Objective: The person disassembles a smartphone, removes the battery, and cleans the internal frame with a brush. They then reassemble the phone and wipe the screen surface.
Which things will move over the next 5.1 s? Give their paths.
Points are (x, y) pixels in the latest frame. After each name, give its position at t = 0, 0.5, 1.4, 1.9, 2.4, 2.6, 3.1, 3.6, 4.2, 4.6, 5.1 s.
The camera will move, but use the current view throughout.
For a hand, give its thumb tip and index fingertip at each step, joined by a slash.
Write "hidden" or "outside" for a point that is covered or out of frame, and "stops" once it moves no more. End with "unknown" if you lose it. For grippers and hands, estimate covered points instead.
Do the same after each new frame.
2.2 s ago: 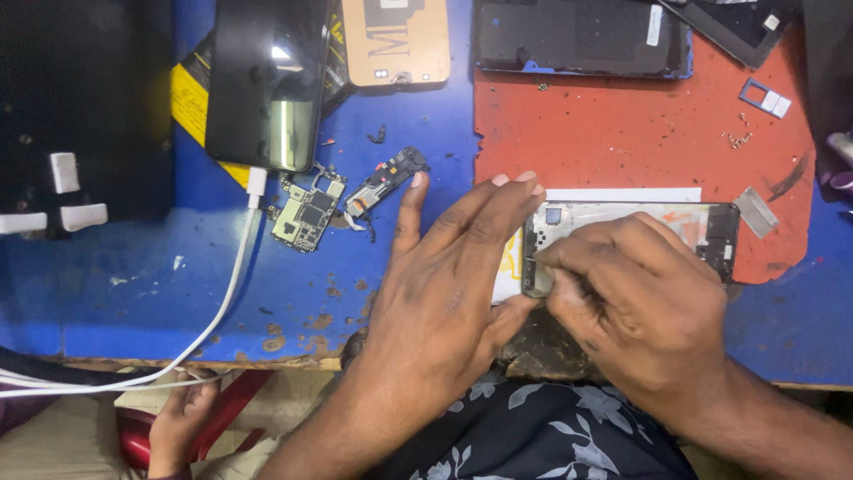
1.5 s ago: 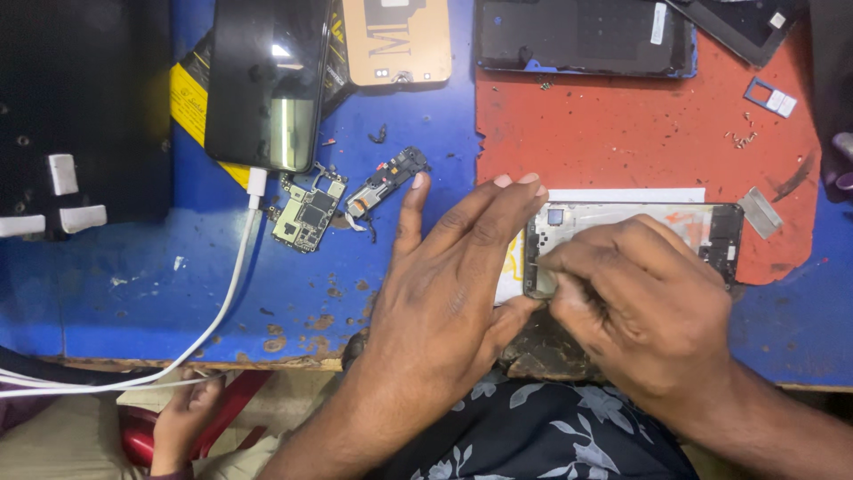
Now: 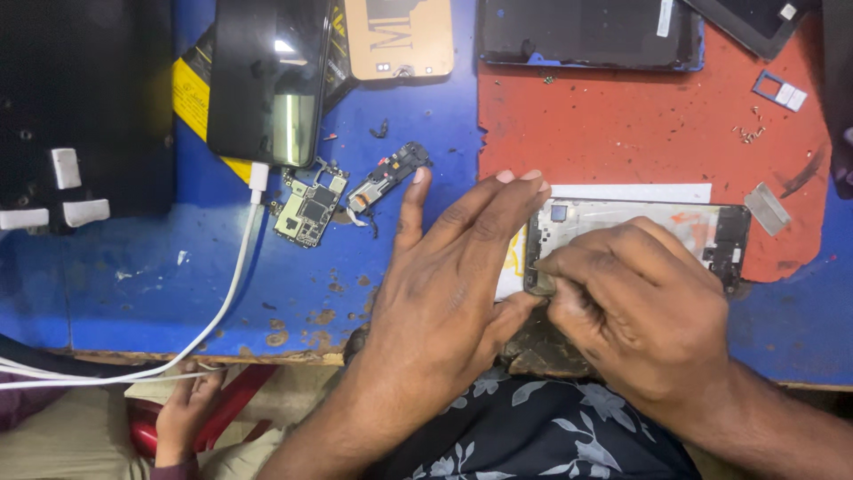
silver phone frame with black edges: (637, 248) (630, 253) (636, 251) (630, 253) (633, 251) (636, 253) (637, 254) (642, 257) (631, 253) (626, 246) (621, 239)
small metal scraper blade: (544, 281) (533, 293) (544, 283) (545, 298) (539, 284) (570, 284) (649, 284) (599, 286) (563, 227) (538, 221) (535, 232)
left hand: (526, 309)/(533, 191) (523, 307)/(530, 188) (528, 308)/(533, 193) (525, 308)/(528, 185) (524, 308)/(530, 190) (516, 305)/(533, 191) (528, 313)/(549, 237) (515, 316)/(530, 298) (541, 314)/(513, 169) (536, 307)/(487, 159) (530, 304)/(482, 154)
right hand: (552, 285)/(557, 269) (549, 300)/(550, 278) (556, 287)/(556, 266) (556, 296)/(550, 272) (556, 293)/(543, 269) (554, 316)/(534, 283) (648, 278)/(647, 255) (623, 291)/(619, 271) (584, 238)/(573, 209) (555, 227)/(559, 202) (550, 233)/(546, 212)

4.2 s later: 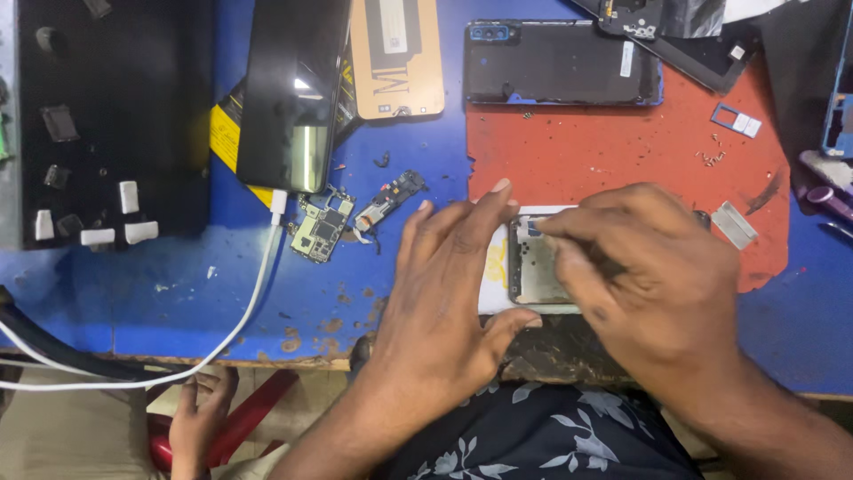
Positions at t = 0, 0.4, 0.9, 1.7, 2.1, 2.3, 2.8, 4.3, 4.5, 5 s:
small metal scraper blade: (549, 239) (528, 234) (525, 244) (525, 239) (525, 239) (527, 253) (530, 254) (528, 273) stops
left hand: (534, 320)/(499, 185) (528, 313)/(477, 178) (523, 312)/(473, 173) (520, 313)/(471, 171) (522, 311)/(473, 171) (520, 312)/(476, 173) (520, 314)/(478, 175) (518, 315)/(484, 180) stops
right hand: (569, 248)/(558, 221) (544, 239)/(546, 217) (539, 245)/(534, 226) (541, 245)/(536, 222) (543, 245)/(534, 224) (540, 253)/(532, 232) (540, 255)/(536, 236) (540, 266)/(534, 249) stops

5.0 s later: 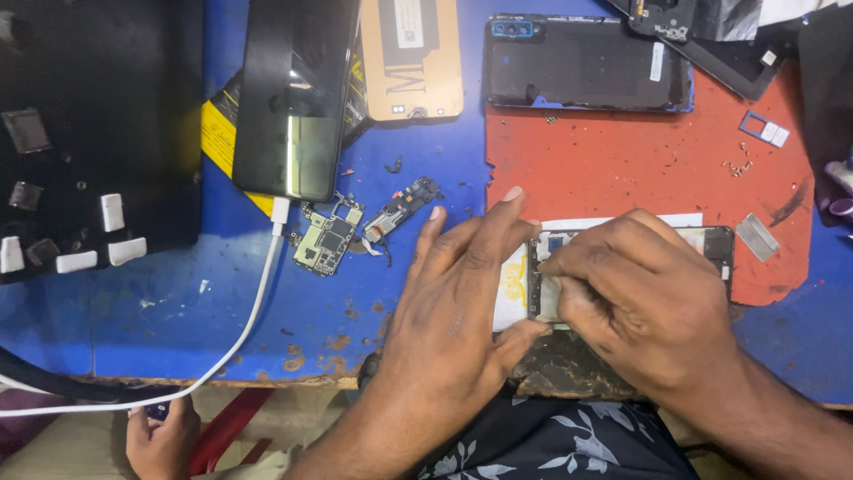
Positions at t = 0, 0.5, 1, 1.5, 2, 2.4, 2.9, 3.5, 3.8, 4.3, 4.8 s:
small metal scraper blade: (549, 284) (547, 279) (553, 271) (549, 265) (551, 269) (551, 249) (546, 267) (546, 283) (595, 272) (674, 276) (622, 229)
left hand: (537, 331)/(509, 193) (538, 329)/(514, 197) (537, 328)/(504, 192) (539, 328)/(510, 193) (539, 328)/(508, 193) (542, 328)/(509, 191) (539, 330)/(507, 192) (537, 332)/(510, 193) (536, 332)/(514, 196) (588, 378)/(553, 293) (604, 393)/(602, 288)
right hand: (566, 279)/(558, 262) (562, 273)/(557, 255) (566, 269)/(560, 252) (560, 268)/(560, 251) (564, 268)/(564, 252) (564, 254)/(570, 232) (560, 271)/(555, 251) (560, 280)/(554, 264) (607, 272)/(606, 256) (692, 277)/(692, 259) (639, 236)/(638, 212)

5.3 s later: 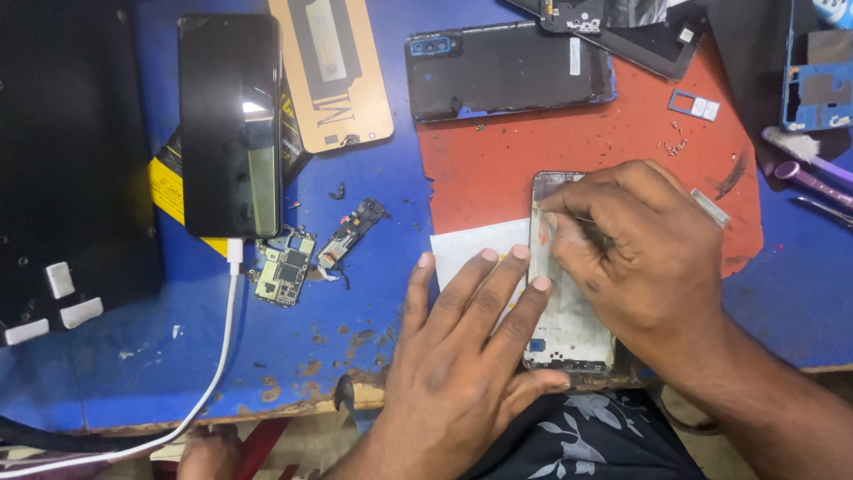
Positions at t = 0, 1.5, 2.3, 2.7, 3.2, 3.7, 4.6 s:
silver phone frame with black edges: (573, 272) (570, 272) (572, 272) (571, 272) (571, 267) (572, 261) (574, 252)
small metal scraper blade: (548, 217) (545, 233) (546, 240) (547, 224) (545, 228) (534, 304) (545, 267)
left hand: (565, 386)/(540, 283) (560, 383)/(533, 284) (557, 382)/(531, 286) (556, 382)/(534, 284) (556, 378)/(529, 285) (548, 373)/(504, 269) (529, 370)/(500, 251)
right hand: (559, 221)/(557, 203) (556, 230)/(555, 217) (559, 235)/(558, 220) (559, 231)/(557, 213) (558, 233)/(558, 219) (548, 310)/(545, 291) (561, 275)/(554, 256)

